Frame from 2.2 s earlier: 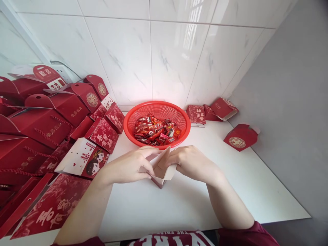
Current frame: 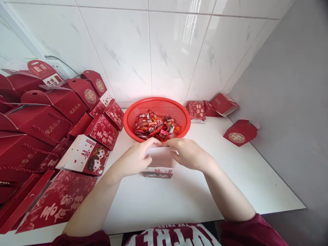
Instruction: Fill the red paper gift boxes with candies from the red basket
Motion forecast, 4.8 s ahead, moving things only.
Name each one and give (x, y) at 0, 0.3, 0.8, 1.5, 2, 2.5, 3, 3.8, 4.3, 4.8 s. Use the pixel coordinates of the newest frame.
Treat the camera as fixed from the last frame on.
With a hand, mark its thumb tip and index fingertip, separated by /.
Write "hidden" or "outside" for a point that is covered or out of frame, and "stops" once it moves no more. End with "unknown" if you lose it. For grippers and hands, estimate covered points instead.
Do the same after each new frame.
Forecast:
red and white cartoon couple gift box: (158, 163) (160, 165) (154, 160) (155, 158) (153, 158) (154, 159) (153, 157) (153, 158) (153, 159) (151, 162)
red floral gift box with gold lettering: hidden hidden hidden (193, 123) (192, 100) (202, 113) stops
red and white wrapped candy: hidden hidden hidden hidden hidden hidden hidden (155, 117) (158, 117) (149, 155)
left hand: (148, 156)/(161, 147) (142, 159)/(164, 155) (143, 157)/(162, 147) (139, 156)/(165, 144) (141, 157)/(167, 145) (140, 157)/(165, 146) (140, 159)/(161, 148) (140, 158)/(162, 147) (140, 157)/(163, 146) (142, 157)/(158, 149)
right hand: (175, 152)/(163, 150) (179, 148)/(163, 146) (170, 146)/(163, 143) (196, 132)/(200, 126) (202, 95)/(201, 91) (164, 117)/(162, 119) (137, 135)/(134, 127) (153, 121)/(153, 122) (158, 123)/(154, 121) (157, 156)/(151, 153)

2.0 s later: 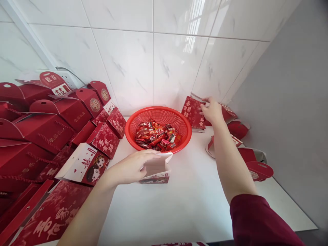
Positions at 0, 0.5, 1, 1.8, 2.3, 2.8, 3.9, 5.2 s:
red floral gift box with gold lettering: (194, 111) (204, 125) stops
red and white wrapped candy: hidden hidden hidden (157, 127) (162, 128) (152, 165) hidden hidden
left hand: (143, 167)/(170, 156) (142, 167)/(168, 156) (142, 170)/(163, 158) (142, 168)/(165, 158) (143, 167)/(165, 156) (144, 167)/(160, 159) (141, 169)/(166, 154) (143, 171)/(166, 161)
right hand: (203, 106)/(203, 102) (166, 126)/(164, 128) (139, 143)/(136, 135) (156, 130)/(155, 131) (161, 134)/(158, 131) (160, 167)/(153, 163) (142, 135)/(143, 131) (148, 128)/(143, 130)

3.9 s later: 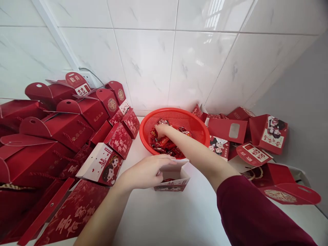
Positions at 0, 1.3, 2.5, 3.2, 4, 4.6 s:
pinkish red patterned gift box: hidden hidden hidden (240, 174) (230, 160) (256, 114)
left hand: (158, 174)/(186, 161) (160, 177)/(186, 168) (163, 173)/(181, 162) (172, 177)/(183, 162) (168, 175)/(176, 169) (167, 180)/(179, 170)
right hand: (155, 135)/(155, 131) (163, 130)/(158, 131) (197, 142)/(192, 141) (190, 177)/(185, 177) (225, 175)/(230, 138) (199, 147)/(189, 140)

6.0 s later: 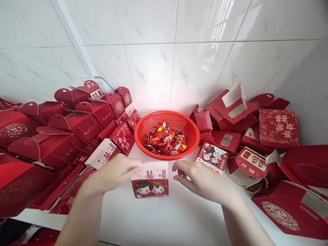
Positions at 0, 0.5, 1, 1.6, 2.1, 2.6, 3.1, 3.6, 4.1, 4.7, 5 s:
red and white cartoon couple gift box: (151, 180) (136, 82) (140, 95) (138, 103) (141, 107) (140, 110) stops
red and white cartoon couple gift box: (212, 158) (212, 158) (212, 158) (212, 158) (212, 158) (212, 158) (212, 158) (212, 158) (212, 159) (198, 177) (186, 189)
left hand: (142, 168)/(136, 180) (126, 79)/(128, 86) (132, 94)/(134, 97) (134, 100)/(134, 103) (139, 104)/(135, 104) (138, 109)/(135, 108) (154, 105)/(150, 98) (194, 206)/(202, 192) (194, 206)/(201, 189) (184, 213)/(192, 202) (190, 214)/(188, 188)
right hand: (178, 177)/(179, 177) (186, 169)/(182, 166) (188, 167)/(184, 164) (189, 166)/(185, 162) (189, 164)/(187, 162) (190, 163)/(188, 161) (197, 162)/(195, 158) (234, 147)/(235, 147) (199, 175)/(191, 163) (211, 170)/(215, 174) (197, 176)/(201, 185)

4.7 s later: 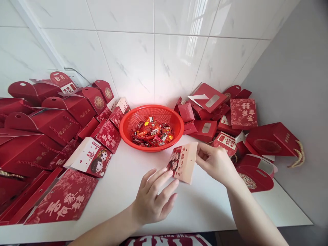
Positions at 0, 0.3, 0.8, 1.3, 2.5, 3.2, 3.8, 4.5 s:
red and white cartoon couple gift box: (183, 163) (174, 175) (159, 170) (163, 174) (162, 174) (162, 176) (165, 179) (161, 162)
left hand: (172, 195)/(178, 184) (177, 195)/(174, 173) (150, 162)/(156, 166) (151, 165)/(157, 159) (147, 166)/(147, 175) (144, 170)/(154, 166) (163, 164)/(164, 168) (157, 151)/(157, 154)
right hand: (193, 154)/(196, 158) (182, 163)/(185, 169) (167, 168)/(158, 161) (165, 162)/(164, 169) (175, 169)/(176, 171) (178, 164)/(170, 165) (170, 165)/(169, 165) (171, 151)/(167, 154)

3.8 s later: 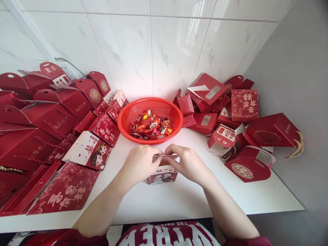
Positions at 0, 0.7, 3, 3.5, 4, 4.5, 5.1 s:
red and white cartoon couple gift box: (162, 170) (158, 154) (151, 157) stops
left hand: (161, 156)/(162, 160) (155, 143)/(155, 146) (146, 146)/(147, 152) stops
right hand: (167, 157)/(167, 157) (169, 143)/(165, 146) (161, 120)/(157, 125) (133, 135)/(130, 134) (137, 134)/(134, 132) (141, 123)/(142, 122) (139, 118)/(141, 117)

